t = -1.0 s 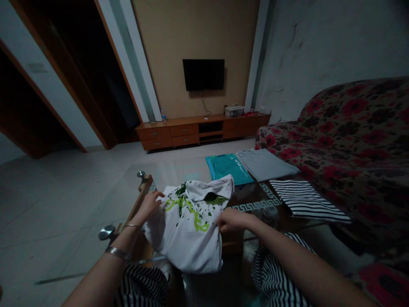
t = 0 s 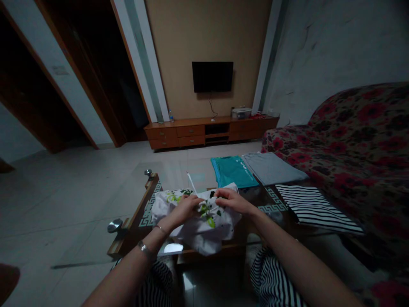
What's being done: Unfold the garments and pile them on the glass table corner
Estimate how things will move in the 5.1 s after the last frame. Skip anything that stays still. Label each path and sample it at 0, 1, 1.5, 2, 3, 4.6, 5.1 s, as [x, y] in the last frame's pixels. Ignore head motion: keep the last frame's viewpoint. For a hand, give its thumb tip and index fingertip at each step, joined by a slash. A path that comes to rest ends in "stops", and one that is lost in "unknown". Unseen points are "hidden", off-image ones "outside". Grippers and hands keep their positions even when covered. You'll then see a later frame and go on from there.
white garment with green print: [198, 217] [171, 179] [159, 163] [150, 181] stops
black and white striped shirt: [314, 207] [314, 207] [314, 207] [317, 204] [214, 198] [199, 221] [188, 208]
right hand: [215, 202]/[216, 202] [238, 192]/[235, 193] [242, 193]/[238, 193] [286, 196]/[286, 197] [244, 200]/[240, 197] [218, 214]/[210, 204] [252, 197]/[253, 194]

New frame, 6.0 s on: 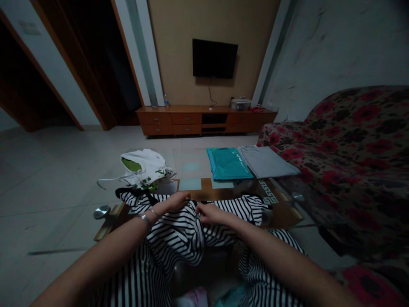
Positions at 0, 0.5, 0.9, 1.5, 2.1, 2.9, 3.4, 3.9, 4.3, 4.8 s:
black and white striped shirt: [189, 223] [191, 230] [213, 222] [203, 216] [135, 148] [138, 176] stops
left hand: [185, 203]/[190, 200] [176, 208]/[179, 208] [167, 205]/[163, 208] [183, 177]/[192, 172] [131, 160]/[137, 151] [169, 207]/[168, 198] stops
right hand: [201, 217]/[198, 212] [222, 208]/[221, 209] [250, 168]/[247, 170] [203, 175]/[199, 173] [232, 215]/[224, 206] stops

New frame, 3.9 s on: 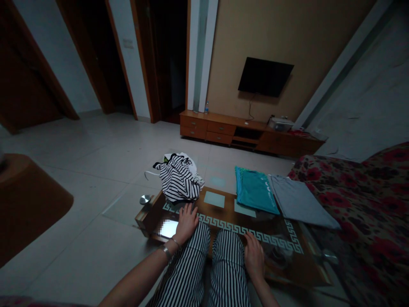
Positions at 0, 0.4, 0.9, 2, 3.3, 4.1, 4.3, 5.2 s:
teal shirt with white lettering: [256, 190] [256, 190] [256, 190] [256, 190] [256, 190] [229, 249] [226, 255] [228, 266]
right hand: [250, 247]/[245, 235] [249, 247]/[245, 235] [249, 246]/[245, 235] [250, 247]/[245, 236] [247, 218]/[245, 213] [228, 229]/[225, 227] [246, 217]/[244, 215] [251, 251]/[250, 252]

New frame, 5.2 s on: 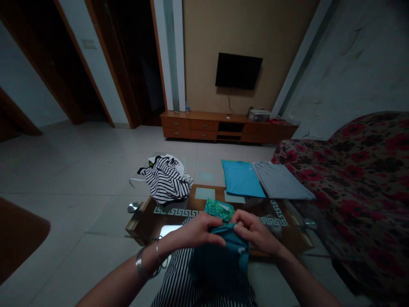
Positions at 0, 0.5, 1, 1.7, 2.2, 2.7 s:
teal shirt with white lettering: [219, 252] [220, 268] [212, 268] [222, 264] [224, 162] [210, 262]
left hand: [226, 246]/[214, 238] [161, 273]/[179, 267] [206, 265]/[218, 230] [187, 237]/[181, 235] [183, 157]/[183, 160] [228, 243]/[244, 220]
right hand: [233, 230]/[234, 232] outside [236, 289]/[235, 285] unknown

